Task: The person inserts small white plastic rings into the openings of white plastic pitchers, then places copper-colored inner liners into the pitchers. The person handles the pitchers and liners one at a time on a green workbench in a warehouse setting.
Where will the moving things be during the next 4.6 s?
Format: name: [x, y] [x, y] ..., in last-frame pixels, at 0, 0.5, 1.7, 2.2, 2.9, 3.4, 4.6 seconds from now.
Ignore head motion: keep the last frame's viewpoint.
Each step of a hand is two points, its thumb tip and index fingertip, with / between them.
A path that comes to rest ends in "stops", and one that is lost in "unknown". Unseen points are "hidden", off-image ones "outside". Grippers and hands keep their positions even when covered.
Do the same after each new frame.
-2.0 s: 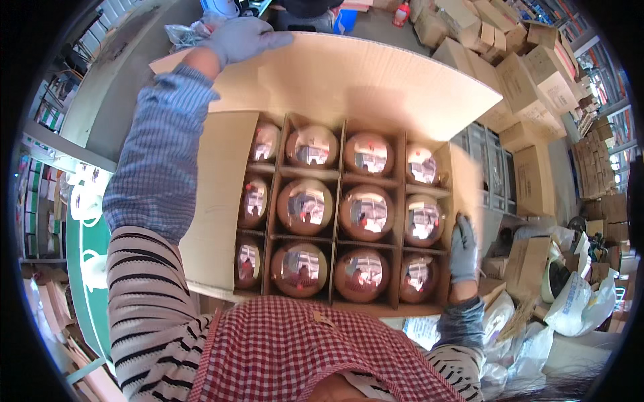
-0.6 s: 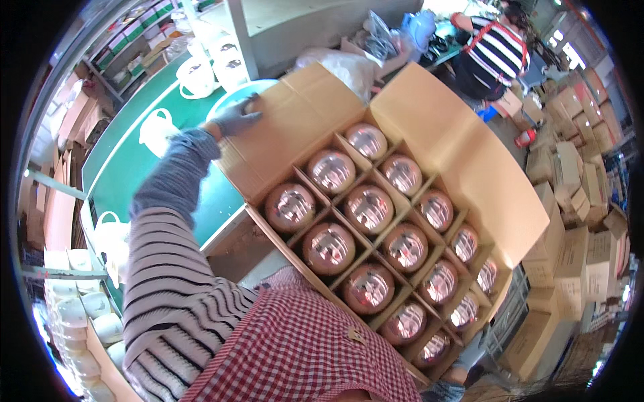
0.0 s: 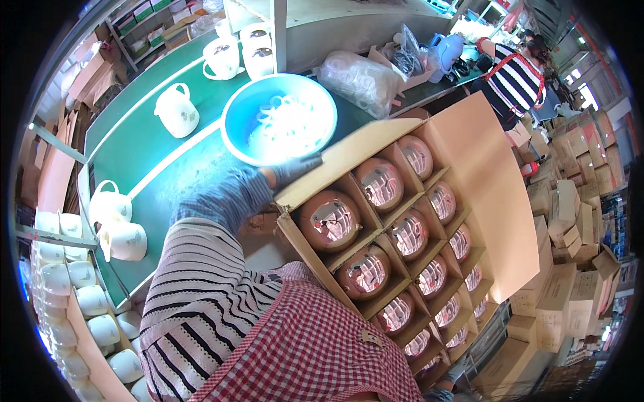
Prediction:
cardboard box with dividers: [413, 241] [400, 248] [400, 230] stops
copper-colored liner: [414, 158] [414, 158] [414, 158] [414, 158] [386, 150] [401, 140] [417, 201]
small white plastic ring: hidden hidden hidden hidden hidden [270, 144] [176, 222]
left hand: [321, 161]/[320, 156] [282, 174]/[291, 170] [227, 181]/[227, 169] [288, 156]/[288, 148] [276, 145]/[275, 139] [274, 146]/[274, 141] [157, 203]/[180, 217]
right hand: [465, 349]/[467, 346] [465, 347]/[470, 341] [385, 163]/[411, 149] [392, 136]/[410, 136] [374, 154]/[403, 146] [399, 155]/[418, 125] [437, 222]/[437, 206]

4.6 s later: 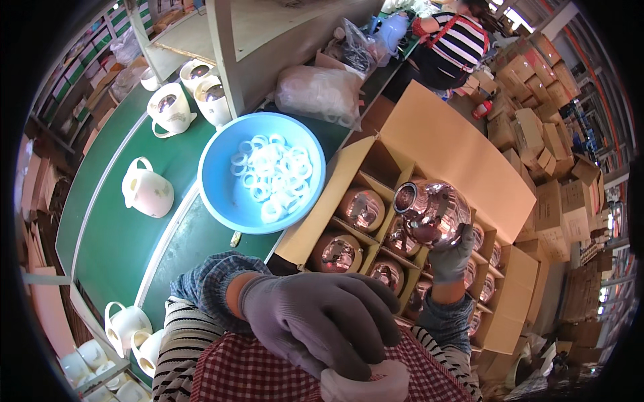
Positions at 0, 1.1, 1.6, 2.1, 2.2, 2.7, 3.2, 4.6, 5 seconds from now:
copper-colored liner: [433, 212] [388, 227] [364, 226] [344, 222] [340, 219] [326, 200] [324, 198] [331, 252] [345, 256]
small white plastic ring: [364, 383] [341, 220] [334, 218] [309, 204] [305, 199] [305, 182] [297, 188] hidden hidden
white plastic pitcher: [148, 191] [148, 191] [148, 191] [148, 191] [148, 191] [148, 191] [136, 181] [321, 261] [328, 263]
left hand: [325, 382]/[357, 376] [328, 245]/[339, 226] [337, 238]/[335, 212] [313, 232]/[308, 193] [314, 236]/[299, 187] [180, 176]/[154, 159] [119, 209]/[115, 200] [274, 308]/[258, 294] [279, 311]/[270, 296]
right hand: [456, 226]/[450, 210] [420, 247]/[417, 228] [414, 227]/[376, 204] [390, 220]/[355, 205] [383, 216]/[348, 202] [367, 202]/[344, 190] [351, 209]/[343, 198] [343, 255]/[340, 230] [340, 251]/[337, 228]

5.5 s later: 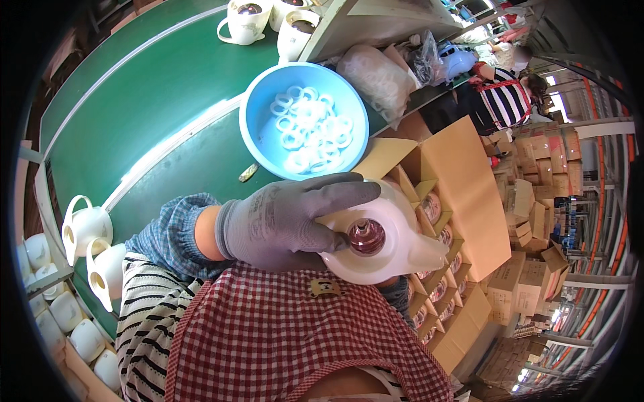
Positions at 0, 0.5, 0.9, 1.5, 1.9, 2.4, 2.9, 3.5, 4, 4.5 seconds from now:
copper-colored liner: [365, 236] [365, 239] [357, 196] [279, 12] [258, 39] [264, 33] stops
copper-colored liner: hidden hidden hidden hidden hidden hidden [426, 207] [428, 198] [421, 191] [420, 187]
white plastic pitcher: [374, 233] [374, 235] [363, 196] [250, 36] [258, 43] stops
left hand: [320, 258]/[330, 246] [320, 255]/[334, 242] [315, 223]/[322, 199] [217, 175]/[202, 148] [218, 181]/[202, 153] [205, 180]/[191, 150] [180, 124]/[179, 114] [341, 236]/[381, 220] [349, 267]/[390, 259] outside/[445, 361]
right hand: [379, 237]/[380, 216] [381, 239]/[381, 218] [361, 224]/[374, 204] [262, 48]/[265, 24] [243, 56]/[243, 38] [414, 86]/[412, 74] [413, 210]/[433, 193] [420, 204]/[430, 195] [412, 196]/[430, 182] [412, 192]/[429, 184]

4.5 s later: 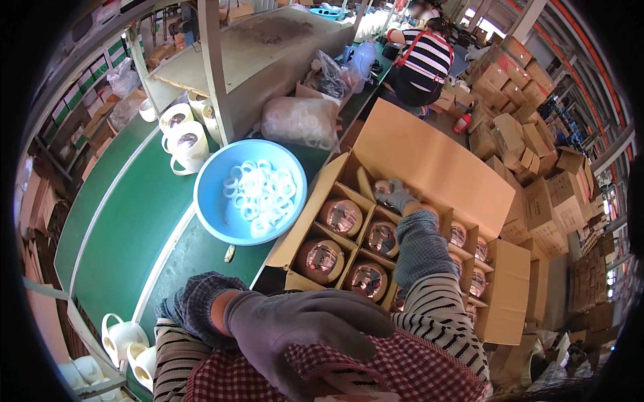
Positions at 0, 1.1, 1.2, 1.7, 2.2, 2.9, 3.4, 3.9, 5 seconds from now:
copper-colored liner: [383, 189] [404, 215] [383, 222] [351, 234] [325, 241] [258, 243] [213, 243] [227, 241] [231, 292]
small white plastic ring: [352, 398] [293, 227] [290, 222] [296, 230] [274, 239] [227, 233] [197, 229] [206, 239] hidden
white plastic pitcher: [123, 340] [123, 340] [123, 340] [123, 340] [123, 340] [123, 340] [123, 340] [125, 341] [219, 290]
left hand: outside/[370, 353] [288, 247]/[291, 234] [286, 241]/[288, 230] [297, 255]/[299, 237] [287, 266]/[266, 221] [186, 362]/[218, 317] outside/[216, 393] [131, 344]/[104, 328] [208, 332]/[168, 280]
right hand: [377, 197]/[392, 181] [436, 227]/[417, 204] [418, 236]/[400, 217] [357, 255]/[378, 214] [335, 282]/[359, 208] [248, 234]/[249, 211] [212, 246]/[214, 235] [265, 227]/[234, 225] [242, 278]/[236, 264]

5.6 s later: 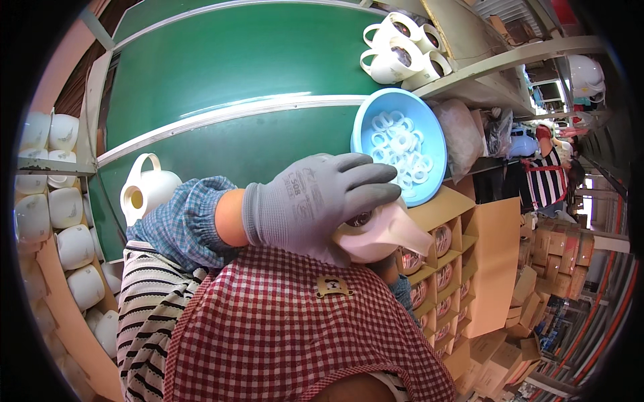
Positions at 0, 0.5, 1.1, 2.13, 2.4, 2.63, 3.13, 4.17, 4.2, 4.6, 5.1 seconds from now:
copper-colored liner: [357, 218] [358, 98] [355, 22] hidden hidden hidden hidden hidden hidden hidden hidden
white plastic pitcher: [374, 226] [357, 146] [351, 27] [345, 29] stops
white plastic pitcher: hidden hidden hidden hidden hidden hidden hidden [56, 324] [58, 318] [105, 225] [127, 203]
white plastic pitcher: hidden hidden hidden hidden hidden hidden hidden hidden hidden [110, 170] [139, 143]
white plastic pitcher: hidden hidden hidden [30, 224] [30, 224] [30, 224] [36, 213] [40, 241] [41, 224] [163, 98] [169, 114]
white plastic pitcher: hidden hidden hidden hidden hidden hidden hidden hidden hidden [178, 33] [155, 77]
left hand: [342, 256]/[398, 191] [322, 160]/[317, 96] [273, 161]/[266, 127] [194, 270]/[197, 243] [98, 305]/[89, 284] [49, 291]/[43, 280] unknown
right hand: [364, 209]/[358, 187] [381, 183]/[381, 160] [346, 40]/[341, 20] [246, 183]/[234, 158] [189, 207]/[177, 179] [68, 236]/[58, 205] unknown

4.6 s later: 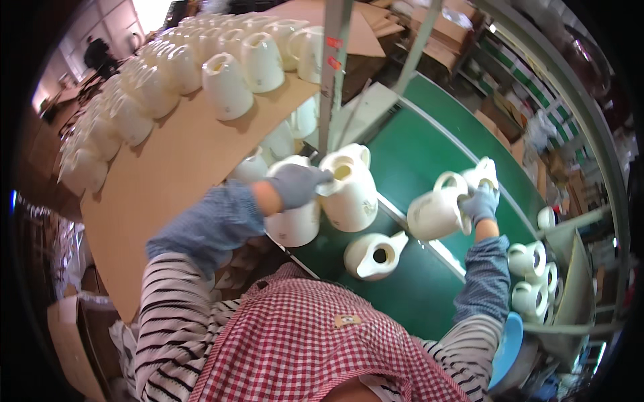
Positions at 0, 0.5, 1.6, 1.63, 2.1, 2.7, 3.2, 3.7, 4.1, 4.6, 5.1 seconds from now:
white plastic pitcher: [292, 206] [331, 223] [340, 227] stops
white plastic pitcher: [348, 189] [388, 207] [389, 218] stops
white plastic pitcher: [439, 211] [428, 221] stops
white plastic pitcher: [477, 181] [441, 171] stops
white plastic pitcher: [227, 86] [227, 86] [219, 99] [221, 99] [229, 101] [231, 106] [309, 93] [366, 141] [356, 142] stops
white plastic pitcher: [262, 62] [262, 62] [246, 55] [247, 56] [250, 54] [250, 51] [364, 54] [400, 112] [376, 92] stops
white plastic pitcher: [310, 53] [310, 53] [308, 59] [310, 58] [318, 63] [310, 74] [410, 143] [411, 177] [405, 166] stops
white plastic pitcher: [285, 42] [285, 42] [285, 42] [285, 42] [307, 48] [306, 46] [438, 121] [441, 155] [383, 91] stops
white plastic pitcher: hidden [226, 49] [226, 49] [226, 49] [226, 49] [226, 49] [226, 49] [226, 49] [226, 49] [231, 67] [227, 71]
left hand: [315, 186]/[327, 181] [351, 200]/[368, 183] [224, 73]/[250, 49] [225, 73]/[251, 51] [235, 74]/[248, 61] [229, 76]/[247, 60] [351, 75]/[370, 71] [383, 124]/[402, 129] [304, 32]/[307, 26] [219, 50]/[216, 47] [214, 46]/[210, 45]
right hand: [461, 194]/[469, 188] [436, 159]/[438, 145] [315, 38]/[308, 18] [313, 38]/[306, 18] [311, 43]/[310, 30] [308, 48]/[315, 35] [429, 124]/[435, 117] [442, 164]/[447, 159] [444, 153]/[448, 144] [425, 153]/[431, 144] [420, 164]/[424, 153]

